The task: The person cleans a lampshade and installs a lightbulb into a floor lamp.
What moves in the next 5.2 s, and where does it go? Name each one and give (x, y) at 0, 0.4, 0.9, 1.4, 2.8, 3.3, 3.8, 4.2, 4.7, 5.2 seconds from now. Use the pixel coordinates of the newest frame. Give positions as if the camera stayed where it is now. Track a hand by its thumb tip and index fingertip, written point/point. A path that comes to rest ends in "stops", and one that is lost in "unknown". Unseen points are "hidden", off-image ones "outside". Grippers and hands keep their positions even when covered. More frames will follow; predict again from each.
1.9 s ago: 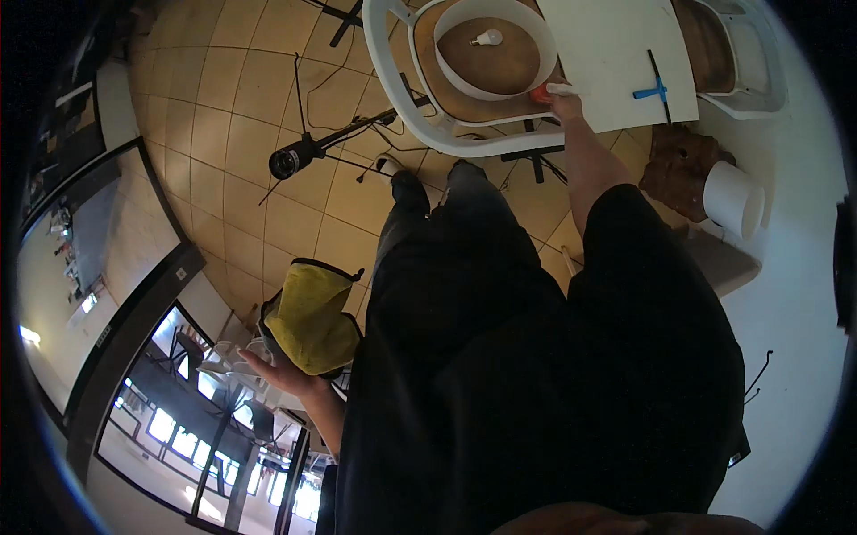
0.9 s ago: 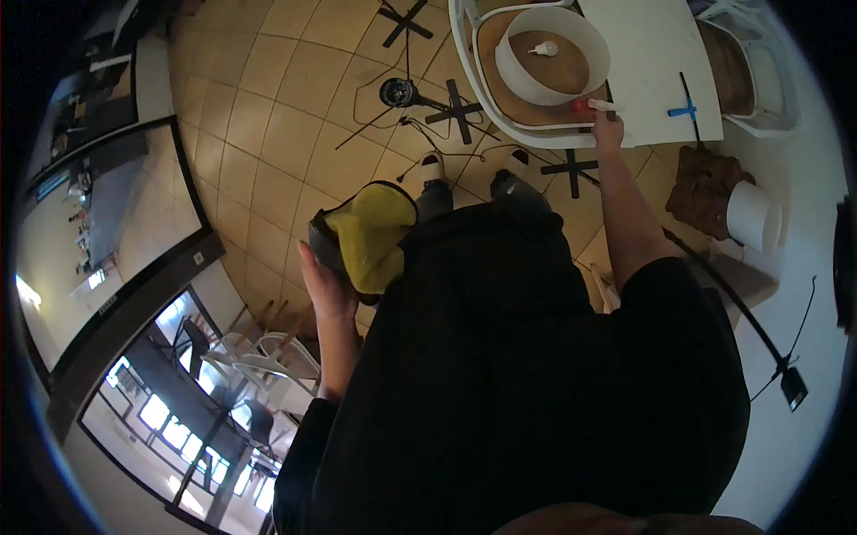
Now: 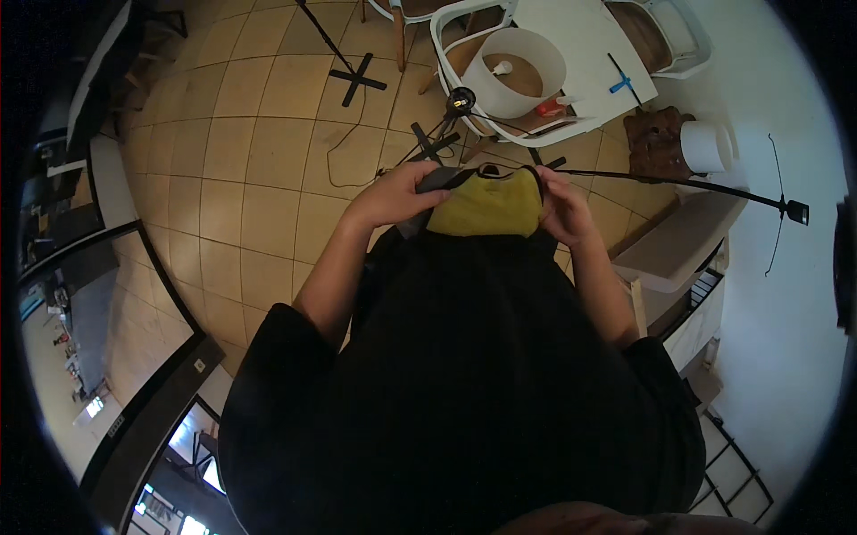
yellow and grey cleaning cloth: (482, 203) (487, 171) (468, 121) (463, 138) (454, 130) (444, 127) (457, 126) (457, 129) (455, 132) (441, 133)
left hand: (446, 199)/(447, 189) (429, 174)/(426, 166) (422, 127)/(418, 104) (451, 137)/(444, 99) (431, 126)/(417, 86) (425, 111)/(420, 96) (448, 133)/(437, 96) (451, 132)/(434, 102) (454, 136)/(426, 109) (461, 140)/(427, 98)
right hand: (549, 178)/(522, 168) (542, 140)/(526, 135) (492, 100)/(473, 85) (478, 133)/(460, 93) (464, 129)/(453, 91) (469, 136)/(459, 100) (477, 110)/(449, 79) (472, 113)/(428, 91) (475, 116)/(443, 103) (476, 129)/(466, 108)

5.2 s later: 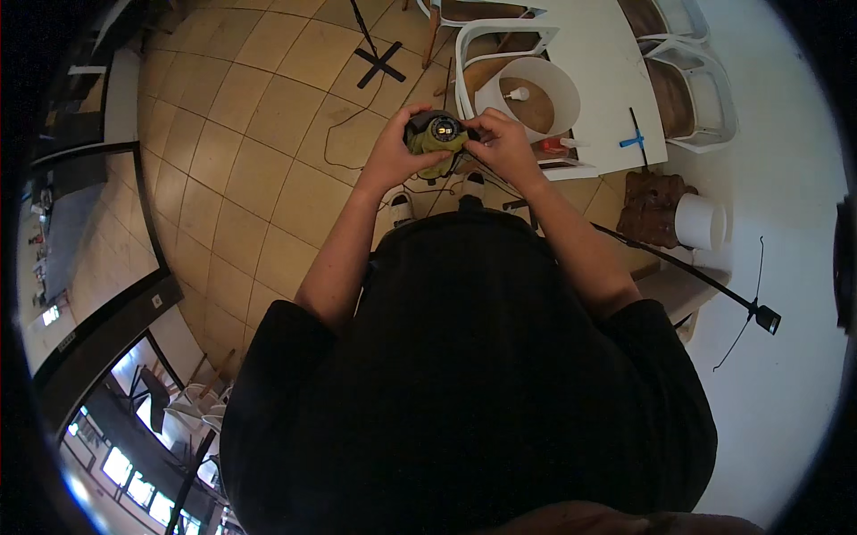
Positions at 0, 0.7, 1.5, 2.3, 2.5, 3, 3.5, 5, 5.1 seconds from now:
left hand: (448, 155)/(429, 106) (452, 150)/(435, 93) (421, 157)/(410, 110) (446, 149)/(443, 101) (451, 150)/(449, 103) (439, 142)/(449, 110) (434, 120)/(446, 108) (440, 147)/(424, 119) (438, 148)/(424, 119)
right hand: (467, 147)/(464, 125) (473, 137)/(475, 119) (468, 135)/(445, 109) (466, 147)/(470, 131) (466, 149)/(473, 133) (468, 142)/(469, 116) (459, 145)/(476, 127) (470, 140)/(470, 115) (471, 142)/(467, 118)

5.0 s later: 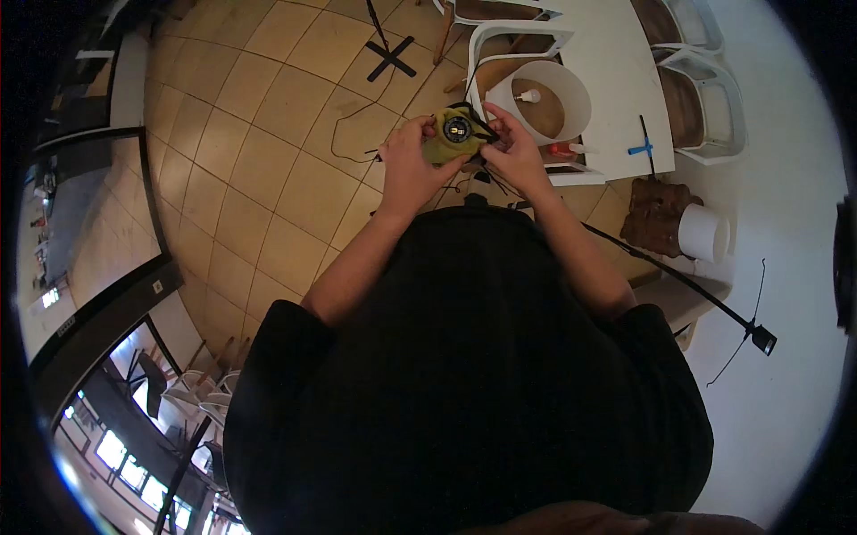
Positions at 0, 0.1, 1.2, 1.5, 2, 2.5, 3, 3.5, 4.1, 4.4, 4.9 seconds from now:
yellow and grey cleaning cloth: (453, 138) (452, 141) (428, 129) (436, 105) (472, 44) (482, 90) (480, 110) (463, 109) (453, 112) stops
left hand: (449, 151)/(435, 122) (447, 151)/(435, 121) (408, 125)/(403, 115) (393, 103)/(386, 87) (368, 51)/(370, 47) (403, 84)/(409, 71) (417, 90)/(417, 74) (427, 110)/(421, 85) (424, 132)/(443, 98) (441, 145)/(436, 111) (449, 141)/(437, 110)
right hand: (480, 145)/(481, 118) (480, 147)/(478, 121) (490, 133)/(484, 119) (496, 105)/(490, 90) (576, 45)/(581, 25) (575, 99)/(574, 82) (553, 102)/(545, 92) (486, 137)/(485, 107) (459, 151)/(478, 113) (460, 144)/(473, 116) (463, 139)/(476, 119)

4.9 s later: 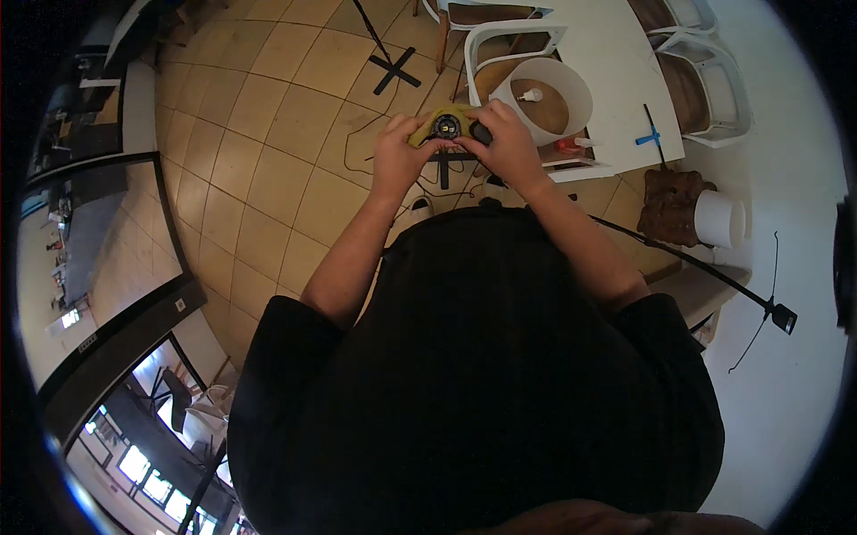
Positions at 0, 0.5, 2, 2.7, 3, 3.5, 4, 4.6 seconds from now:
left hand: (449, 145)/(435, 116) (449, 142)/(425, 136) (455, 137)/(429, 135) (447, 123)/(423, 131) (449, 123)/(422, 128) (445, 125)/(420, 128) (448, 131)/(427, 122) (440, 133)/(420, 129)
right hand: (461, 142)/(472, 121) (464, 132)/(482, 109) (465, 131)/(482, 120) (458, 135)/(474, 119) (459, 131)/(475, 118) (456, 131)/(471, 119) (458, 131)/(476, 123) (448, 144)/(465, 139)

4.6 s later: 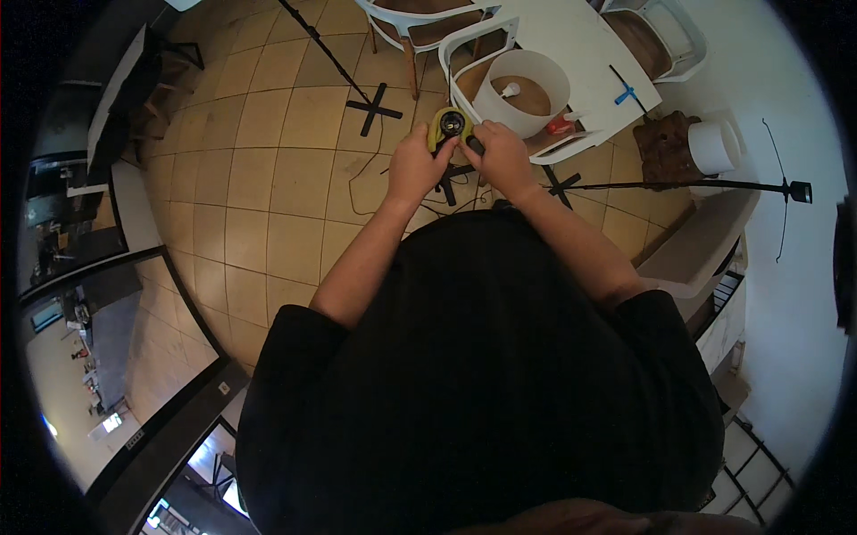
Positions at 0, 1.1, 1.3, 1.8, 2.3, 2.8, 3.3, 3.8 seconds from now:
yellow and grey cleaning cloth: (451, 119) (450, 155) (449, 137) (447, 135) (447, 136) (445, 135) (437, 134) (437, 130)
left hand: (454, 138)/(434, 141) (430, 173)/(416, 155) (431, 150)/(412, 130) (436, 140)/(427, 121) (426, 139)/(426, 121) (420, 136)/(427, 116) (417, 126)/(427, 106) (418, 128)/(427, 101)
right hand: (464, 147)/(478, 138) (498, 156)/(486, 141) (488, 135)/(469, 107) (483, 120)/(459, 109) (480, 118)/(451, 110) (477, 121)/(449, 116) stops

